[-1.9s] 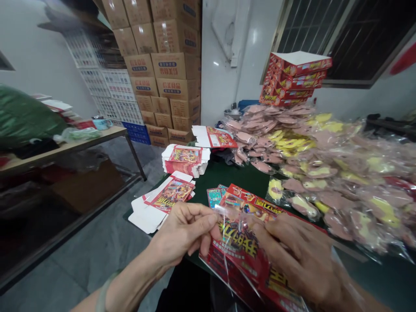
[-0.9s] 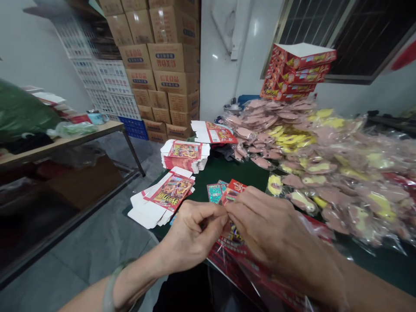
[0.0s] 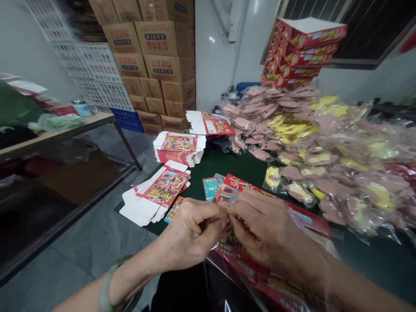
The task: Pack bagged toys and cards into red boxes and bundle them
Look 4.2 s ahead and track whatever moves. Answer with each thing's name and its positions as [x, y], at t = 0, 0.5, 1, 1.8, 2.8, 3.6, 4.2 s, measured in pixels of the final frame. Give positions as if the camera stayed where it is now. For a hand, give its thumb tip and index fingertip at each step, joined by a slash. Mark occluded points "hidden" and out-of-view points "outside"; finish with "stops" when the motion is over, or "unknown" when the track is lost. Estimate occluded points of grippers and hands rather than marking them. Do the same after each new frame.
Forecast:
clear plastic bag: [254, 273] [253, 270] [250, 255] [254, 252] [256, 300] [266, 293] [262, 273]
left hand: [223, 222]/[220, 242] [226, 226]/[228, 242] [224, 220]/[237, 225] [223, 217]/[228, 228] [229, 223]/[236, 237] [228, 221]/[232, 237] [233, 212]/[230, 212]
right hand: [235, 214]/[232, 226] [233, 218]/[229, 221] [235, 213]/[236, 216] [236, 209]/[244, 215] [237, 217]/[232, 226] [235, 222]/[242, 235] [243, 199]/[253, 220]

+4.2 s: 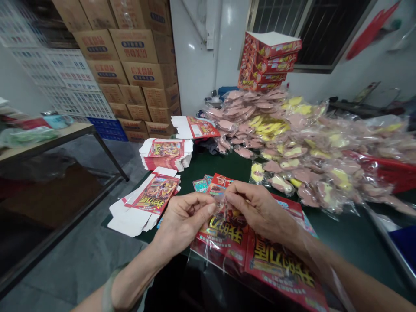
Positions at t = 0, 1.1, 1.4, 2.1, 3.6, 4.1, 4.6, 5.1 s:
clear plastic bag: [247, 256] [235, 260] [231, 261] [231, 258] [236, 245] [213, 226] [232, 230] [252, 269]
left hand: [219, 207]/[217, 208] [216, 208]/[220, 217] [215, 207]/[224, 210] [215, 210]/[220, 218] [202, 201]/[203, 208] [174, 189]/[172, 189] [191, 187]/[189, 186] [193, 223]/[195, 230]
right hand: [227, 194]/[237, 212] [229, 194]/[228, 204] [219, 207]/[216, 206] [225, 198]/[223, 207] [215, 197]/[221, 206] [247, 214]/[252, 220] unknown

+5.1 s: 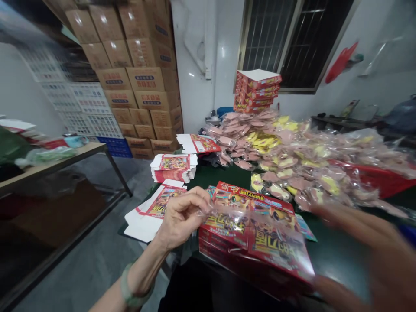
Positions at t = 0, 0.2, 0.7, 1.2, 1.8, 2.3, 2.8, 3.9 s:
clear plastic bag: [250, 238] [238, 247] [210, 236] [219, 242] [217, 247] [224, 259] [230, 260] [232, 261]
left hand: [207, 212]/[209, 216] [203, 215]/[205, 222] [177, 203]/[182, 214] [195, 217]/[194, 229] [195, 221]/[199, 227] [216, 231]/[221, 243] [215, 236]/[219, 251] [217, 232]/[224, 240]
right hand: [301, 258]/[311, 209] [213, 232]/[210, 207] [220, 216]/[216, 229] [220, 223]/[221, 238] [216, 227]/[213, 230] [221, 225]/[220, 236] [227, 225]/[227, 238] [221, 225]/[218, 232]

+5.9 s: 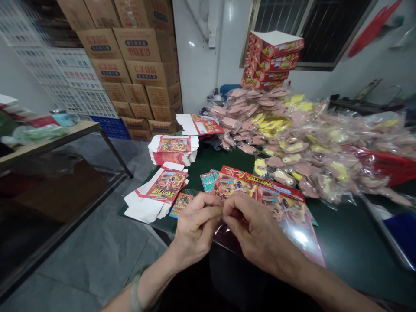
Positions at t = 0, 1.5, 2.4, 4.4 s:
clear plastic bag: [237, 247] [287, 258] [269, 230] [257, 202]
left hand: [218, 215]/[230, 218] [230, 193]/[219, 188] [227, 188]/[219, 187] [227, 166]/[222, 169]
right hand: [230, 214]/[232, 225] outside [351, 223]/[344, 240] [311, 181]/[309, 195]

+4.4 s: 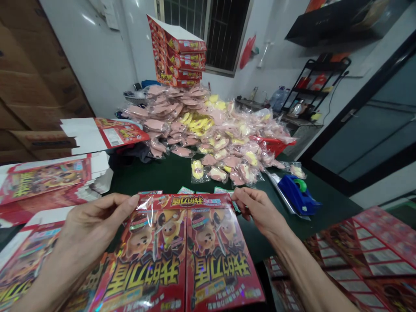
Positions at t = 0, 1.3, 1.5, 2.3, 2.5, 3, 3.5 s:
clear plastic bag: [187, 243] [183, 249] [185, 245] [184, 246] [184, 249] stops
left hand: [138, 206]/[135, 208] [128, 222]/[129, 215] [130, 206]/[128, 203] [138, 203]/[135, 212] [139, 203]/[136, 213] [142, 198]/[134, 215] [141, 195]/[132, 213]
right hand: [234, 189]/[235, 201] [227, 193]/[230, 200] [234, 188]/[237, 194] [227, 192]/[232, 196] [226, 192]/[232, 196] [224, 193]/[230, 190] [224, 193]/[229, 193]

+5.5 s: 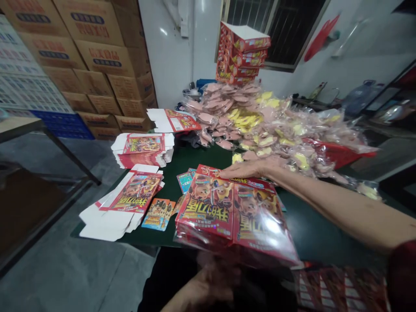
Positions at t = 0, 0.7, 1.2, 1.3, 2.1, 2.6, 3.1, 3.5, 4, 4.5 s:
clear plastic bag: [234, 225] [235, 213] [241, 244] [243, 234] [241, 231] [239, 230] [241, 239] [248, 184] [239, 199] [233, 201]
bundle of red printed boxes: [234, 215] [239, 217] [243, 247] [243, 247] [243, 247] [243, 247] [241, 243] [246, 189] [235, 202] [235, 202]
left hand: [231, 294]/[233, 266] [206, 228]/[208, 237] [237, 187]/[226, 196] [236, 175]/[225, 188] [176, 156]/[187, 183] [202, 182]/[192, 187] [202, 188]/[197, 192] [215, 163]/[206, 172] [196, 182]/[200, 193] [196, 182]/[200, 193]
right hand: [220, 174]/[223, 180] [260, 181]/[249, 197] unknown

